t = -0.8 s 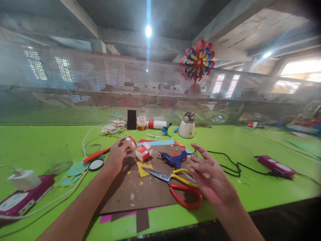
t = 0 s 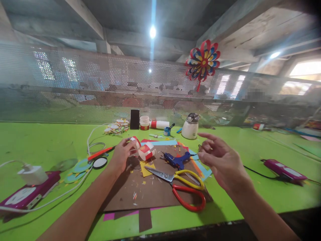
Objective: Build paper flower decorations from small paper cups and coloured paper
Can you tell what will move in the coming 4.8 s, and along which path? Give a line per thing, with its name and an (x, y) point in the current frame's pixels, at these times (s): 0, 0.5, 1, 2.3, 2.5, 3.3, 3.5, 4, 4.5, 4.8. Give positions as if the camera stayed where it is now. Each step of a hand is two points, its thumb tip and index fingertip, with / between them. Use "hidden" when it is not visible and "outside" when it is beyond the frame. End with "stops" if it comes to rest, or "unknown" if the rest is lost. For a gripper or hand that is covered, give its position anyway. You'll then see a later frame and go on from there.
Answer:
cut-open red and white paper cup: (147, 151) (147, 151) (143, 152) (171, 123) (169, 120) (161, 109) (161, 109) (165, 111) (168, 115) (162, 112)
long stack of paper cups: (160, 125) (160, 125) (160, 125) (160, 125) (159, 123) (155, 116) (155, 116) (156, 116) (156, 118) (152, 116)
left hand: (138, 141)/(134, 140) (136, 140)/(133, 139) (135, 137)/(133, 137) (137, 139)/(138, 138) (138, 139)/(139, 138) (140, 138)/(140, 137) (140, 137)/(141, 137) (141, 138)/(142, 138) stops
right hand: (197, 152)/(200, 134) (165, 139)/(166, 144) (145, 144)/(148, 148) (171, 118)/(171, 118) unknown

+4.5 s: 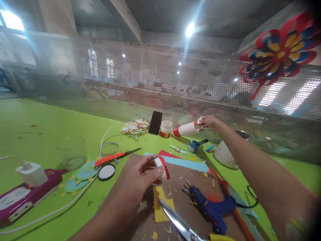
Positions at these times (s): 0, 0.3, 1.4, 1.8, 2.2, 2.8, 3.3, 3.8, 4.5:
short red and white paper cup base: (161, 169) (161, 169) (162, 170) (163, 171) (164, 172) (165, 174) (165, 173) (166, 175) (167, 176)
cut-open red and white paper cup: (199, 125) (192, 120) hidden hidden (207, 133) (208, 138) (206, 121) (207, 138) hidden
long stack of paper cups: (187, 129) (183, 126) hidden hidden (190, 137) stops
left hand: (164, 165)/(164, 159) (164, 166)/(166, 161) (165, 168)/(167, 166) (167, 169)/(167, 165) (167, 169)/(168, 168) (169, 171)/(169, 171) (170, 171)/(167, 164) (169, 171)/(169, 173) (172, 175)/(170, 171)
right hand: (196, 119)/(196, 118) (188, 116)/(188, 115) unknown

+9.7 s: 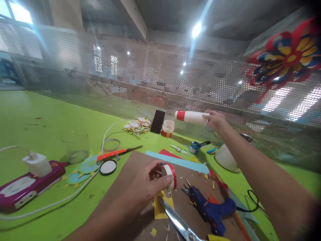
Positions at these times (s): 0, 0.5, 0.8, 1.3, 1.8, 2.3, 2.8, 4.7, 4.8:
short red and white paper cup base: (169, 177) (168, 175) (168, 176) (168, 177) (167, 176) (167, 176) (168, 176) (173, 182) (172, 182)
long stack of paper cups: (192, 117) (178, 117) (179, 117) (170, 118) (172, 117) (166, 116) (163, 119) hidden (177, 132)
left hand: (175, 175)/(173, 170) (175, 175)/(171, 166) (176, 176)/(174, 172) (177, 178)/(174, 171) (175, 176)/(172, 170) (175, 177)/(173, 168) (176, 180)/(174, 170) (179, 185)/(176, 174) (179, 185)/(176, 174)
right hand: (203, 111)/(203, 111) (188, 109)/(189, 108) (188, 108)/(189, 106) (179, 111)/(180, 109) (181, 115)/(183, 106) (174, 113)/(174, 109) (170, 115)/(170, 112) unknown

